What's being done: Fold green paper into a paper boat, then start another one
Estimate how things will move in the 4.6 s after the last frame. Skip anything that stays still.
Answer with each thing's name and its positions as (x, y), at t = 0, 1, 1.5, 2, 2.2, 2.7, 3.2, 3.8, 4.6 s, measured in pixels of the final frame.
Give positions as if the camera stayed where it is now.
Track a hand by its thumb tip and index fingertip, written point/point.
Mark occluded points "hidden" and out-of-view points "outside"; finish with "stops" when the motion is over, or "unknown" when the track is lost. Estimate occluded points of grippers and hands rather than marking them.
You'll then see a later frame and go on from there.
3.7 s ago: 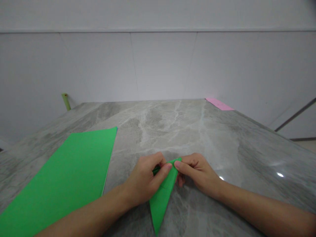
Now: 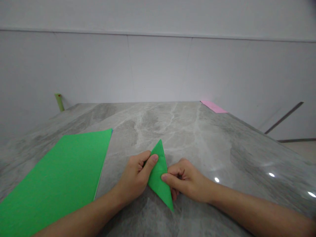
folded green paper: (159, 174) (133, 144) (168, 163) (164, 168) (161, 163) (161, 165) (160, 164) (162, 162) (167, 167)
left hand: (157, 157)/(149, 173) (128, 134)/(130, 147) (163, 164)/(157, 174) (157, 158)/(153, 172) (155, 153)/(150, 168) (171, 187)/(167, 151) (167, 182)/(165, 153) (166, 183)/(164, 153) (155, 169)/(162, 152)
right hand: (159, 178)/(173, 196) (162, 193)/(171, 206) (164, 168)/(165, 174) (165, 163)/(171, 181) (168, 159)/(171, 180) (165, 168)/(171, 178) (164, 171)/(164, 173) (167, 170)/(166, 172) (175, 163)/(167, 144)

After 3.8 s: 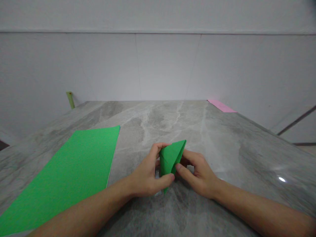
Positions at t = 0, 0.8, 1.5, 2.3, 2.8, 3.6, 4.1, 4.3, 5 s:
folded green paper: (170, 158) (175, 163) (175, 163) (171, 162) (171, 168) (170, 172) (171, 175) (171, 175) (179, 166)
left hand: (174, 178)/(172, 150) (164, 165)/(171, 149) (166, 167)/(173, 149) (170, 158)/(170, 146) (171, 160)/(172, 161) (170, 159)/(163, 173) (171, 162)/(163, 174) (171, 162)/(166, 175) (173, 157)/(169, 165)
right hand: (176, 166)/(174, 168) (183, 160)/(176, 140) (185, 159)/(175, 152) (176, 158)/(175, 147) (174, 158)/(172, 164) (172, 158)/(175, 171) (170, 158)/(174, 171) (170, 158)/(172, 170) (178, 146)/(179, 156)

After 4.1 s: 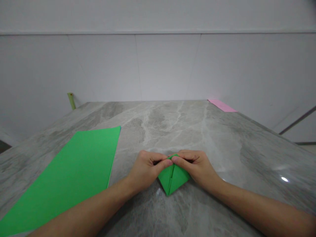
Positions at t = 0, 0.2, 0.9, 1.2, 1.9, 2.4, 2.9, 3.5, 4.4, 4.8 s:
folded green paper: (172, 175) (172, 176) (180, 166) (180, 168) (176, 185) (168, 165) (169, 166) (164, 155) (172, 174) (170, 170)
left hand: (172, 162)/(164, 175) (172, 163)/(167, 175) (173, 157)/(170, 165) (175, 164)/(170, 170) (180, 178)/(162, 184) (171, 159)/(163, 173) (174, 162)/(172, 171) (167, 150)/(163, 161) (170, 159)/(159, 171) (169, 157)/(161, 170)
right hand: (171, 159)/(175, 171) (171, 158)/(173, 171) (178, 146)/(180, 157) (178, 148)/(183, 162) (170, 163)/(182, 178) (174, 156)/(183, 172) (173, 155)/(183, 168) (168, 165)/(179, 177) (175, 158)/(177, 167) (177, 156)/(176, 164)

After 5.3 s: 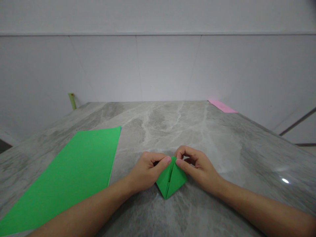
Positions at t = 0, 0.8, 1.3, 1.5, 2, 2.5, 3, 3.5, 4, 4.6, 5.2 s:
folded green paper: (170, 178) (168, 180) (168, 181) (167, 180) (166, 179) (165, 177) (168, 176) (167, 178) (168, 177) (177, 171) (173, 162)
left hand: (171, 159)/(158, 172) (169, 159)/(170, 165) (171, 160)/(169, 165) (168, 158)/(166, 163) (171, 161)/(169, 164) (170, 156)/(168, 163) (173, 164)/(172, 162) (172, 166)/(168, 163) (174, 170)/(168, 164) (175, 174)/(179, 174) (174, 173)/(181, 173)
right hand: (175, 161)/(178, 165) (174, 163)/(179, 167) (174, 162)/(178, 168) (174, 162)/(178, 167) (172, 162)/(177, 167) (173, 161)/(177, 166) (175, 159)/(178, 165) (175, 161)/(178, 166) (178, 163)/(181, 169) (181, 182)/(176, 170) (184, 177)/(182, 179)

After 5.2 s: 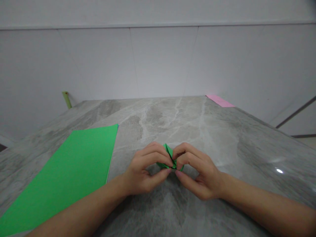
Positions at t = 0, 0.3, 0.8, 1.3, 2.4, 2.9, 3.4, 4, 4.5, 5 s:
folded green paper: (169, 158) (164, 160) (162, 141) (165, 143) (172, 140) (174, 141) (187, 140) (184, 148) (180, 154) (172, 164)
left hand: (171, 169)/(177, 169) (162, 153)/(165, 153) (139, 127)/(142, 132) (140, 131)/(143, 134) (164, 151)/(147, 149) (173, 162)/(154, 162) (176, 166)/(157, 167) (179, 169)/(179, 174) (179, 175)/(177, 182) (183, 170)/(178, 176)
right hand: (180, 172)/(178, 174) (182, 157)/(182, 160) (188, 135)/(191, 137) (189, 132)/(192, 136) (182, 147)/(178, 135) (181, 172)/(173, 132) (178, 147)/(176, 139) (170, 154)/(171, 154) (177, 144)/(177, 143) (177, 144)/(176, 142)

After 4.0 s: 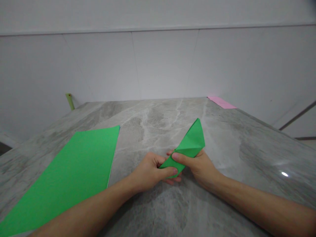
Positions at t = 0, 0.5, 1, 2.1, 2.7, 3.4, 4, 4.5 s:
folded green paper: (185, 150) (182, 156) (174, 166) (171, 163) (172, 163) (168, 153) (174, 175) (174, 184)
left hand: (181, 172)/(180, 176) (181, 177)/(179, 185) (185, 173)/(180, 179) (179, 159)/(173, 172) (179, 157)/(177, 170) (172, 146)/(168, 158) (183, 160)/(179, 173) (184, 163)/(181, 175)
right hand: (172, 156)/(173, 156) (179, 146)/(179, 145) (178, 146)/(177, 144) (182, 149)/(184, 166) (177, 158)/(181, 171) (171, 171)/(182, 181) (178, 156)/(195, 177) (179, 156)/(192, 176)

